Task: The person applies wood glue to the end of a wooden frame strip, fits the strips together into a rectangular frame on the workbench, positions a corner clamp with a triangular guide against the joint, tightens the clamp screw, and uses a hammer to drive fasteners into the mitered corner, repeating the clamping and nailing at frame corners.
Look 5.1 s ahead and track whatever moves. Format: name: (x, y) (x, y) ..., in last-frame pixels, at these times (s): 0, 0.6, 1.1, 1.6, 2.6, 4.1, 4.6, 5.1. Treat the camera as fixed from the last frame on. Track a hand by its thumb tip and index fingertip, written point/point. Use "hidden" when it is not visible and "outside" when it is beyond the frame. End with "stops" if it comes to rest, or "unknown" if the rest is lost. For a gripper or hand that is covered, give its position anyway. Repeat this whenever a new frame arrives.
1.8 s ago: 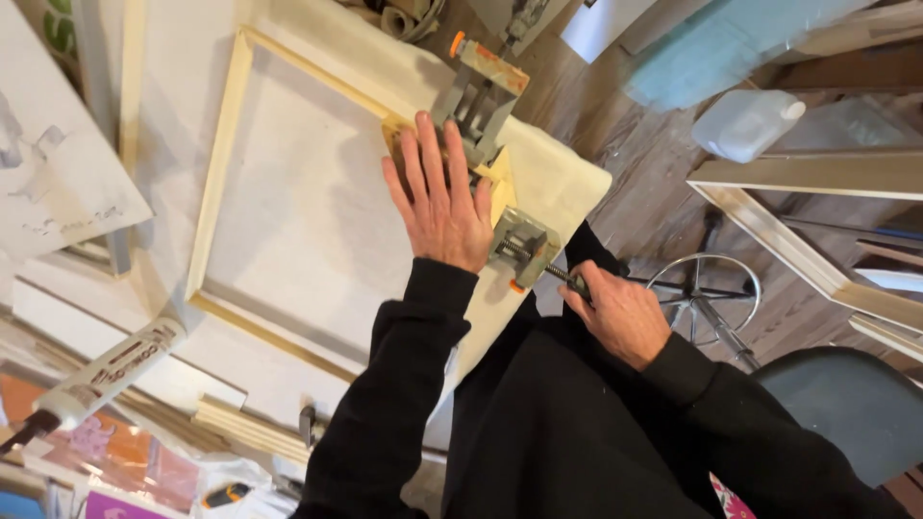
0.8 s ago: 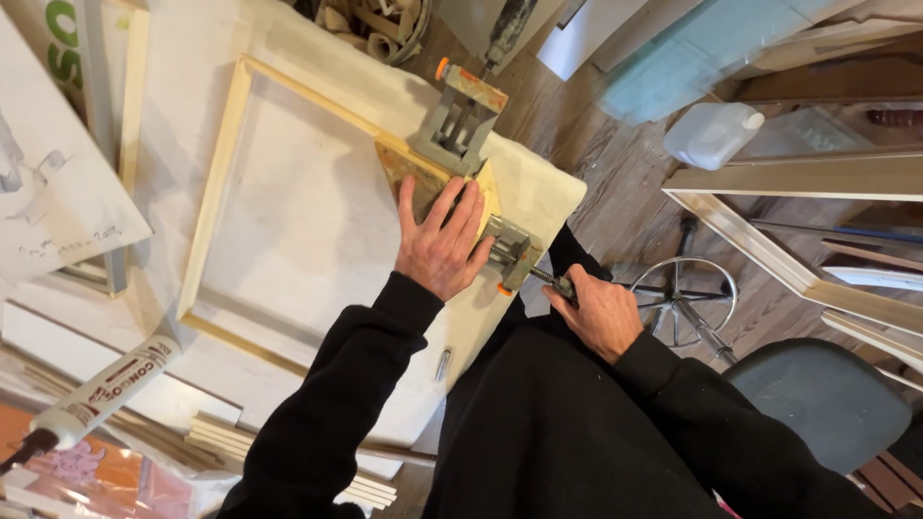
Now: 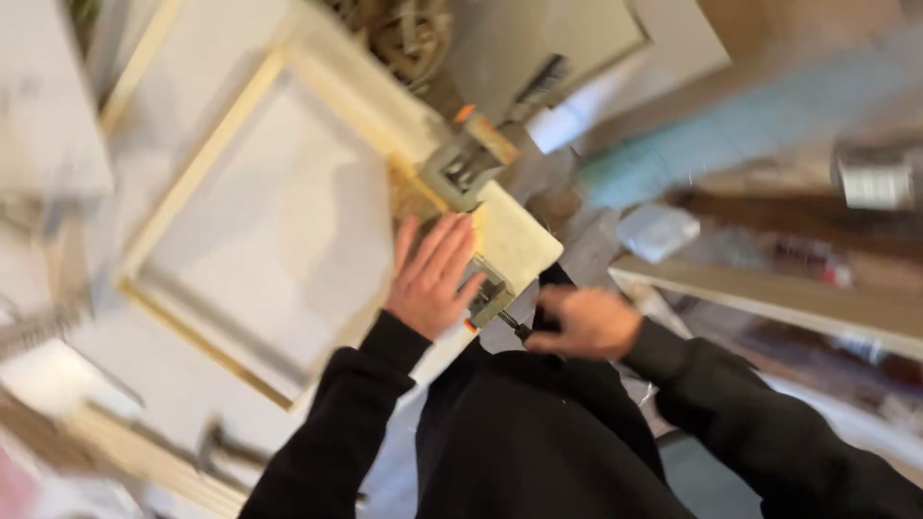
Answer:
gray strip of brad nails: (380, 360) (380, 360) (380, 360) (371, 357) (400, 480) (375, 516) stops
black clamp screw handle: (537, 342) (493, 348) (454, 384) (399, 448) stops
black clamp screw handle: (539, 84) (547, 96) (562, 66) (480, 151) stops
left hand: (479, 271)/(470, 231) (524, 318)/(533, 349) (494, 348)/(480, 343) (354, 390)/(343, 388) outside/(370, 517) outside outside outside/(372, 518)
right hand: (534, 340)/(538, 304) (544, 121)/(557, 105) (559, 101)/(569, 77) (412, 382)/(403, 371) outside outside outside outside

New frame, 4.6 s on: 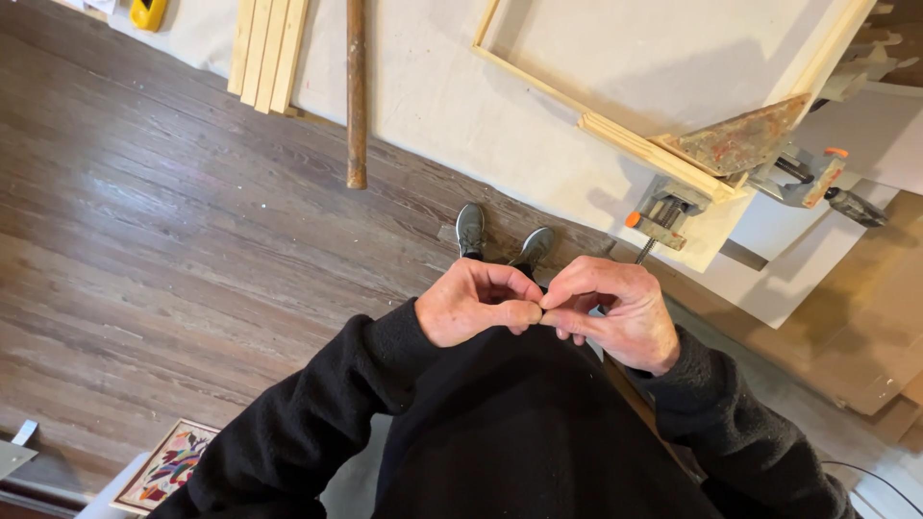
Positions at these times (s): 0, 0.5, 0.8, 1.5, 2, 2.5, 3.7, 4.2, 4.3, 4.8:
wooden-handled hammer: (355, 69) (355, 69) (355, 69) (355, 69) (378, 64) (856, 160) (791, 128) (791, 133) (793, 135) (864, 214)
gray strip of brad nails: (538, 307) (573, 311) (538, 162) (535, 136) stops
small single nail: hidden (590, 312) (642, 269) (478, 244) (406, 286) hidden (743, 188) stops
left hand: (532, 313)/(538, 309) (557, 313)/(570, 306) (540, 170)/(545, 151) (470, 251)/(468, 239) (407, 288)/(402, 282) (692, 223)/(700, 214) (734, 197)/(742, 191) (731, 199)/(738, 190) stops
right hand: (552, 318)/(551, 304) (588, 321)/(598, 309) (647, 276)/(647, 275) (487, 250)/(484, 243) (360, 128)/(393, 130) (738, 239)/(774, 234) (744, 193)/(774, 193) (745, 191)/(778, 190) (745, 192)/(780, 192) (807, 275)/(822, 262)

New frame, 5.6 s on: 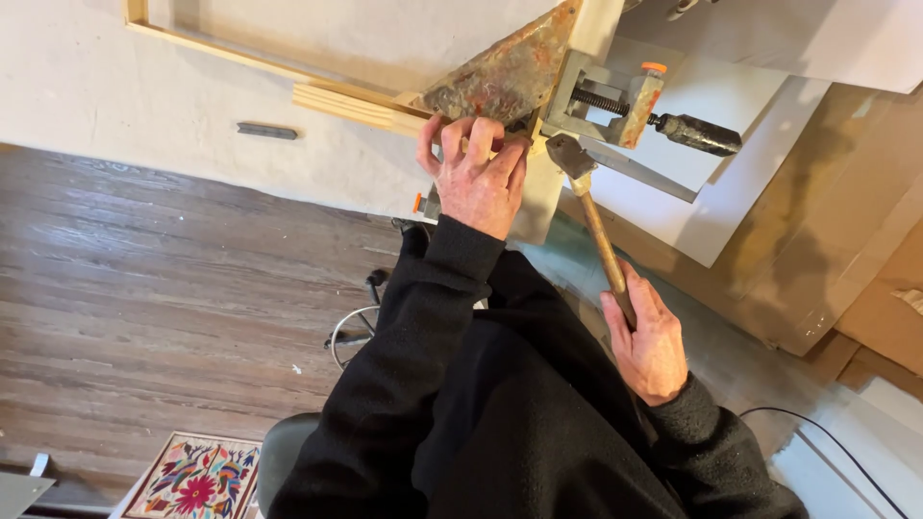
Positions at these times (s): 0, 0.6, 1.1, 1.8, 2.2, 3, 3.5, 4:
wooden-handled hammer: (597, 231) (590, 230) (584, 228) (610, 248) (639, 226) (588, 210) (620, 229) (578, 201)
left hand: (521, 156)/(520, 149) (521, 156)/(520, 150) (519, 154)/(517, 154) (515, 153)/(515, 154) (504, 138)/(486, 30) (494, 152)/(483, 42) stops
right hand: (605, 296)/(622, 256) (599, 295)/(612, 254) (600, 295)/(617, 257) (616, 313)/(633, 280) (632, 321)/(648, 273) (590, 279)/(593, 259) (613, 296)/(612, 276) (584, 280)/(595, 264)

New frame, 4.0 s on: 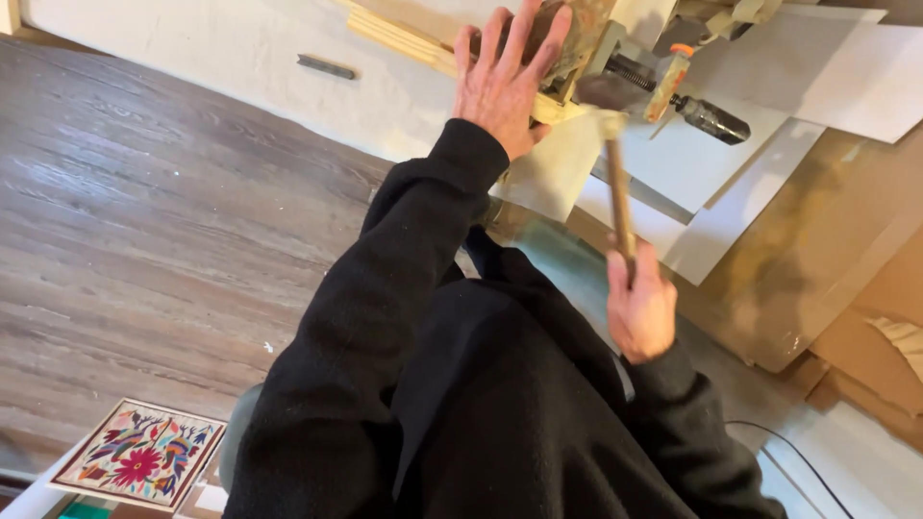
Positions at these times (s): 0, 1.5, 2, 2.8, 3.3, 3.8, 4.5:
wooden-handled hammer: (619, 185) outside outside stops
black clamp screw handle: hidden (392, 235) (392, 235) (479, 228) (474, 214) (465, 230) (478, 205)
black clamp screw handle: (715, 120) (715, 120) (715, 120) (724, 132) (726, 113) (729, 140) (740, 139)
left hand: (544, 128)/(563, 13) (347, 242)/(341, 256) (372, 248)/(366, 238) (509, 231)/(494, 248) (497, 233)/(486, 247) (472, 257)/(463, 250) (485, 256)/(457, 241)
right hand: (612, 263)/(623, 251) (450, 37)/(461, 8) outside (699, 153)/(713, 158) (695, 116)/(722, 110) (743, 125)/(722, 152) (751, 121)/(732, 167)

